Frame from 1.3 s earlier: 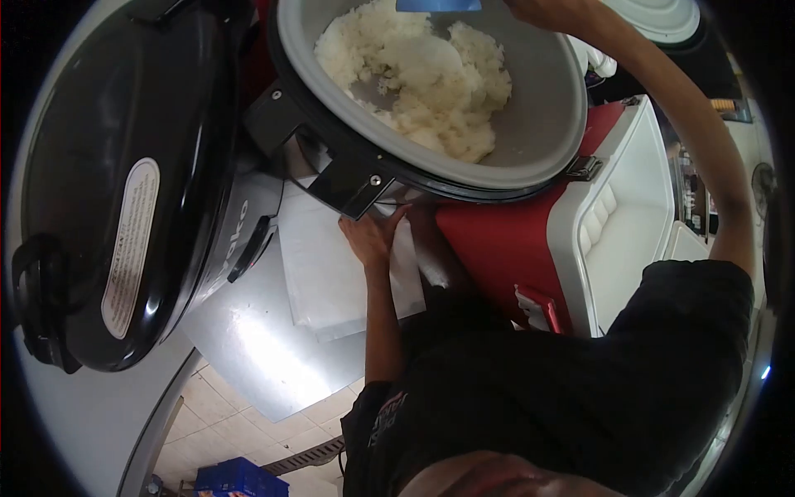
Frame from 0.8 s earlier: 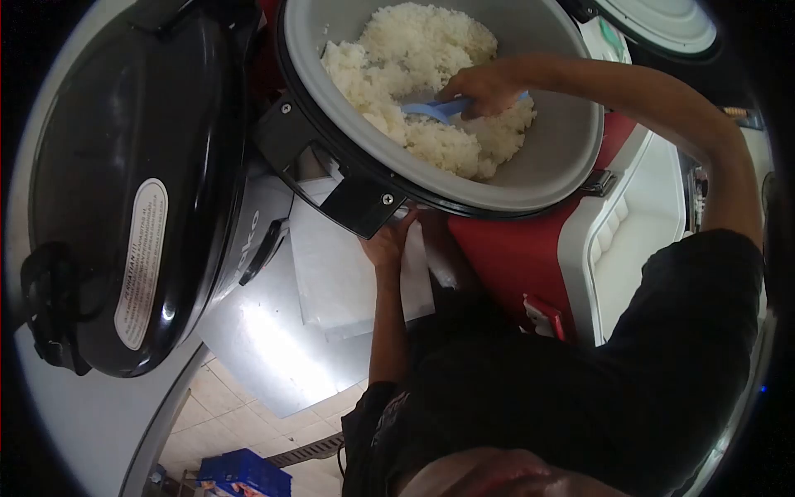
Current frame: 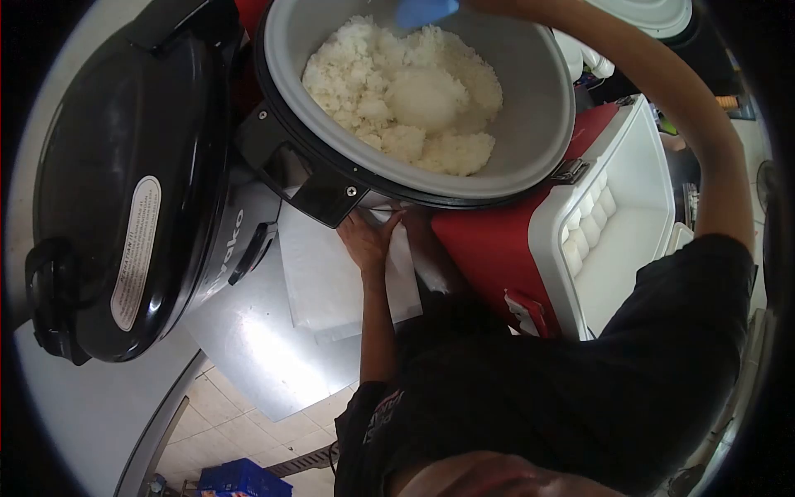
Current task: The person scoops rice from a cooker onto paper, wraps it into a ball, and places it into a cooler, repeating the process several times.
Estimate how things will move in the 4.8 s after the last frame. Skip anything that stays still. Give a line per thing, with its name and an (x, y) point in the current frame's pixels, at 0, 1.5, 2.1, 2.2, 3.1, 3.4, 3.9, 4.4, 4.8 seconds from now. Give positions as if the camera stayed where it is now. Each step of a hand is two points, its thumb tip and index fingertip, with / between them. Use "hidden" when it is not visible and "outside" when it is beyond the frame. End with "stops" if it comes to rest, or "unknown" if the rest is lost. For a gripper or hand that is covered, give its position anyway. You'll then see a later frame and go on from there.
blue plastic rice scoop: (425, 11) (459, 76) (425, 50) (398, 12) (368, 29) (357, 65) (410, 108) (433, 47) (376, 4)
left hand: (404, 212)/(335, 193) (404, 212)/(333, 196) (399, 213)/(334, 196) (399, 211)/(332, 194) (403, 208)/(342, 195) (400, 211)/(328, 195) (403, 208)/(334, 193) (401, 209)/(339, 196) (402, 206)/(351, 197)
right hand: outside (498, 69)/(474, 58) (455, 65)/(428, 46) (471, 28)/outside (409, 26)/(378, 23) (383, 68)/(373, 71) (450, 102)/(418, 102) (463, 42)/(430, 19) (417, 1)/outside

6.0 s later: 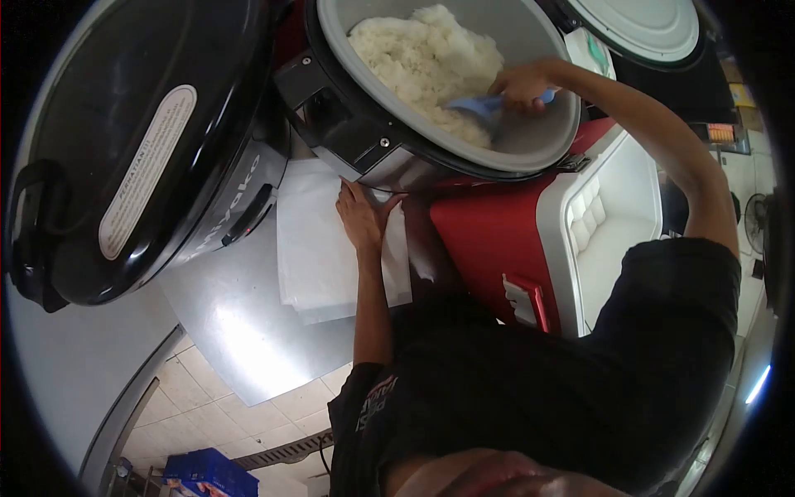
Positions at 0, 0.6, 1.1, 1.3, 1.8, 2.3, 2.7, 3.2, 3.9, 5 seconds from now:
blue plastic rice scoop: (475, 111) outside (396, 88) (446, 25) (408, 62) (418, 28) (457, 85) (459, 108) (410, 89) (398, 71)
left hand: (405, 196)/(350, 178) (404, 193)/(342, 172) (415, 196)/(349, 167) (413, 195)/(345, 166) (413, 194)/(354, 168) (404, 193)/(334, 168) stops
right hand: (507, 115)/(495, 116) (444, 23)/outside (428, 92)/(436, 90) (466, 40)/(456, 14) (443, 65)/(428, 64) (450, 31)/(426, 20) (503, 75)/(479, 57) (509, 107)/(474, 101) (460, 95)/(438, 72) (442, 81)/(424, 68)

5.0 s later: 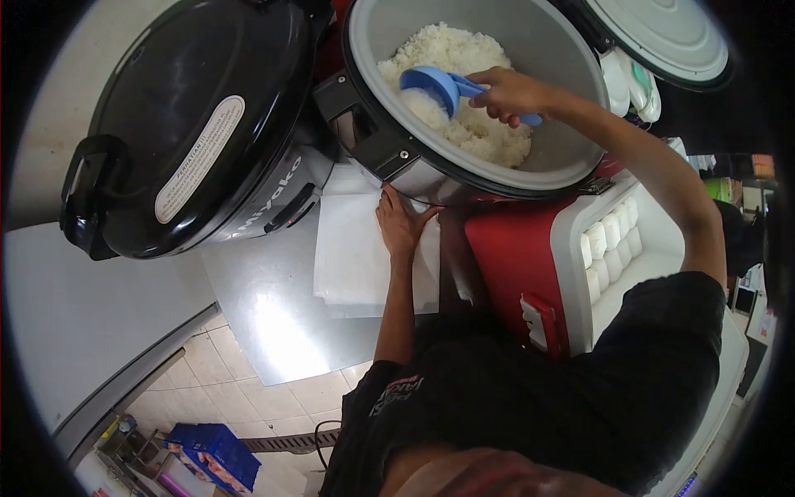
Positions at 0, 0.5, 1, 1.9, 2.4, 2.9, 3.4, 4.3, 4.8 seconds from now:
blue plastic rice scoop: (435, 89) (432, 105) (443, 81) (445, 126) (431, 77) (517, 10) (450, 123) (375, 246) (456, 108)
left hand: (442, 205)/(382, 179) (442, 204)/(386, 180) (442, 205)/(382, 179) (441, 206)/(383, 181) (440, 209)/(377, 177) (436, 214)/(418, 206) (394, 281)/(390, 262) (366, 324)/(363, 300) (365, 316)/(366, 301)
right hand: (474, 100)/(461, 87) (470, 130)/(452, 110) (486, 86)/(462, 47) (507, 136)/(473, 116) (481, 81)/(465, 85) outside (572, 186)/(525, 175) (398, 293)/(385, 270) (465, 287)/(531, 253)

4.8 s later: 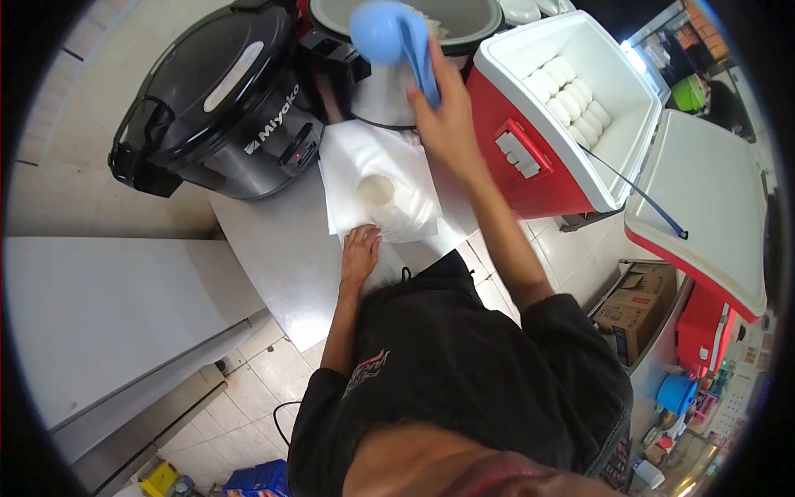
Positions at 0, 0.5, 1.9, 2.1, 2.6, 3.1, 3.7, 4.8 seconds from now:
white wrapping paper sheet: (379, 186) (375, 189) (378, 215) (378, 214) (376, 207) (377, 204) (379, 216) (375, 211)
left hand: (381, 241)/(378, 226) (366, 253)/(363, 219) (353, 245)/(351, 245) (351, 244)/(350, 250) (345, 222)/(340, 226) (379, 224)/(375, 203) (355, 242)/(363, 235) (357, 218)/(349, 208)
right hand: (412, 83)/(433, 38) (400, 208)/(392, 190) (421, 228)/(424, 221) (421, 218)/(424, 217) (408, 199)/(414, 191) (387, 183)/(381, 172) (412, 218)/(409, 217) (391, 210)/(390, 194)

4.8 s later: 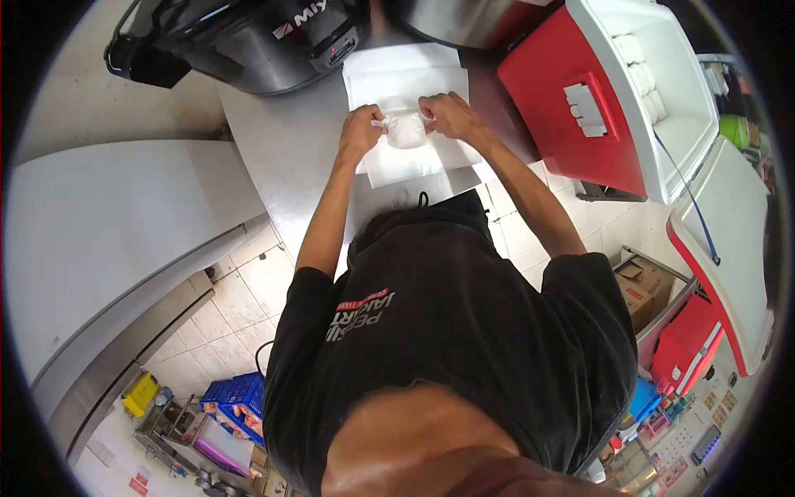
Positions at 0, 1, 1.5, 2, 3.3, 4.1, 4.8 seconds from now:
white wrapping paper sheet: (406, 125) (413, 123) (422, 111) (409, 59) (605, 40) hidden hidden
left hand: (387, 129)/(379, 117) (407, 120)/(398, 113) (406, 125)/(402, 114) (415, 104)/(402, 93) (431, 98)/(426, 90) outside outside
right hand: (427, 128)/(429, 111) (416, 158)/(450, 115) (416, 128)/(430, 108) (408, 92)/(410, 39) (630, 28)/(628, 32) outside outside

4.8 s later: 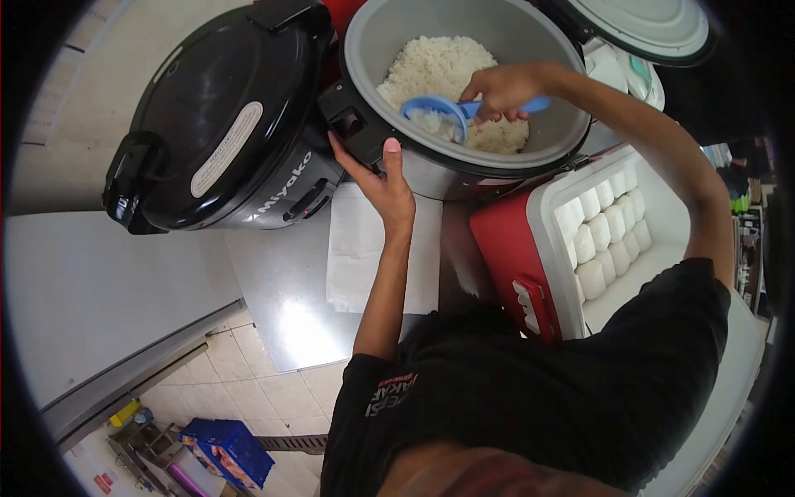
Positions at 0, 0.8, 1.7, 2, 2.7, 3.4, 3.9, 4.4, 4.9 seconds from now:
blue plastic rice scoop: (442, 116) (406, 103) (434, 77) (422, 114) (467, 117) (422, 57) (419, 59) (478, 170) (399, 274)
left hand: (392, 137)/(334, 128) (392, 136)/(334, 128) (391, 139)/(336, 129) (387, 139)/(335, 130) (398, 140)/(332, 129) (400, 142)/(336, 126) (399, 149)/(333, 126) (390, 303)/(390, 287) (388, 307)/(390, 298)
right hand: (480, 117)/(484, 117) (443, 107)/(441, 105) (472, 76)/(461, 69) (454, 118)/(447, 118) (512, 116)/(492, 115) (436, 65)/(436, 68) (450, 71)/(452, 81) (433, 81)/(420, 103) (413, 295)/(401, 295)

